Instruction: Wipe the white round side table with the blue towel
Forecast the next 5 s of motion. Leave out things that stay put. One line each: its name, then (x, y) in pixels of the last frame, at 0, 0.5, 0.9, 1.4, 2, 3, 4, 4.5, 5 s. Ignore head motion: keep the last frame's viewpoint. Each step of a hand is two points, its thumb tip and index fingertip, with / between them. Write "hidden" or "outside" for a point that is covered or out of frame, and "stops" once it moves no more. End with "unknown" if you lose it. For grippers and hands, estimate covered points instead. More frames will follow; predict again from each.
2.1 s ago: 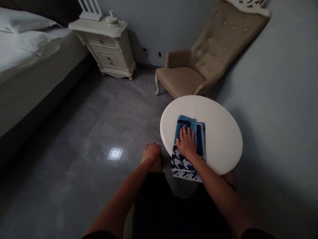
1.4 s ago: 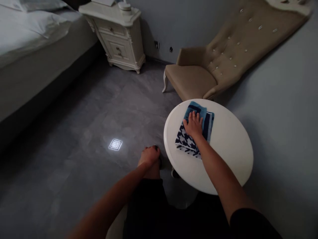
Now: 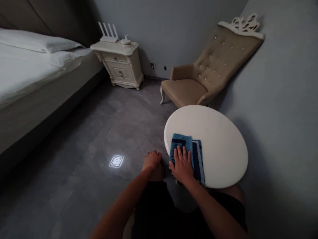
blue patterned towel: (187, 159) (187, 128) (190, 115) (187, 128) (181, 153) (182, 120) (178, 136) (190, 115) (184, 128)
right hand: (169, 162)/(171, 147) (177, 120)/(182, 114) (181, 105)/(186, 103) (176, 122)/(181, 115) (165, 149)/(169, 136) (171, 113)/(177, 108) (166, 129)/(169, 121) (181, 105)/(185, 103) (174, 121)/(178, 115)

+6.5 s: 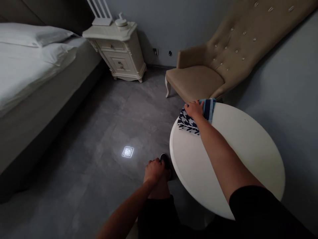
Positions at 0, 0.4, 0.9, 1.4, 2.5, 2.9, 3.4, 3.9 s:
blue patterned towel: (197, 115) (192, 130) (193, 177) (186, 139) (185, 155) (240, 193) (249, 199) (189, 167)
right hand: (186, 104)/(187, 106) (180, 122)/(182, 114) (173, 173)/(174, 156) (173, 132)/(176, 121) (169, 153)/(171, 139) (220, 181)/(219, 165) (227, 192)/(229, 175) (167, 177)/(170, 161)

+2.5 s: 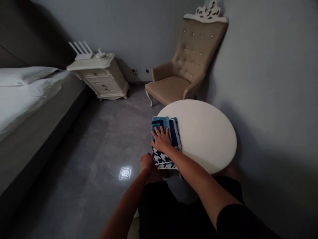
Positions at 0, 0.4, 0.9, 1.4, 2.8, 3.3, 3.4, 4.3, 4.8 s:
blue patterned towel: (165, 141) (208, 156) (214, 158) (169, 149) (167, 140) (226, 137) (229, 141) (165, 134) (222, 128)
right hand: (153, 142)/(153, 132) (193, 152)/(191, 142) (199, 158)/(200, 147) (153, 158)/(154, 147) (154, 139)/(155, 129) (214, 128)/(217, 122) (220, 129)/(224, 123) (153, 131)/(153, 124) (211, 120)/(215, 115)

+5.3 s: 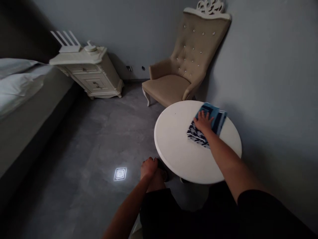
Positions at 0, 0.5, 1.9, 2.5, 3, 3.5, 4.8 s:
blue patterned towel: (206, 124) (167, 127) (166, 124) (221, 124) (204, 117) (171, 115) (223, 173)
right hand: (195, 117)/(200, 112) (153, 125)/(155, 117) (153, 122)/(153, 115) (212, 115)/(215, 110) (194, 112)/(196, 107) (159, 109)/(160, 108) (230, 158)/(242, 158)

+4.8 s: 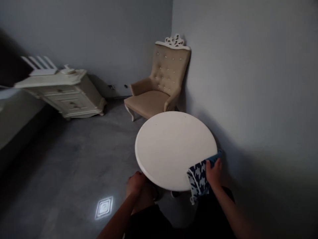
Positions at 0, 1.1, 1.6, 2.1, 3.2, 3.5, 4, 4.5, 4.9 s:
blue patterned towel: (204, 175) (147, 158) (158, 124) (191, 126) (193, 168) (192, 168) (189, 169) (186, 170) (180, 169)
right hand: (208, 159)/(218, 157) (130, 157)/(131, 148) (148, 116)/(151, 117) (187, 114)/(189, 115) (175, 175)/(176, 161) (173, 175)/(174, 162) unknown

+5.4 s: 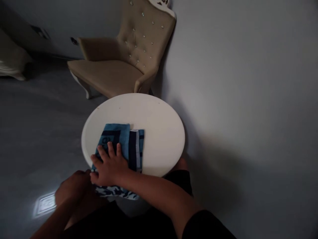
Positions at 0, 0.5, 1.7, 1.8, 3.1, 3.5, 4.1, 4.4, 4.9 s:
blue patterned towel: (118, 159) (146, 159) (129, 148) (137, 146) (163, 154) stops
left hand: (90, 174)/(87, 180) (89, 172)/(86, 179) (86, 174)/(85, 178) (86, 175)/(86, 178) (96, 192)/(97, 187) (102, 192)/(101, 186) (107, 188)/(106, 183) (106, 190)/(105, 185) (106, 191)/(106, 184)
right hand: (90, 175)/(91, 156) (127, 164)/(127, 149) (110, 151)/(113, 136) (121, 149)/(122, 136) (151, 156)/(153, 143) stops

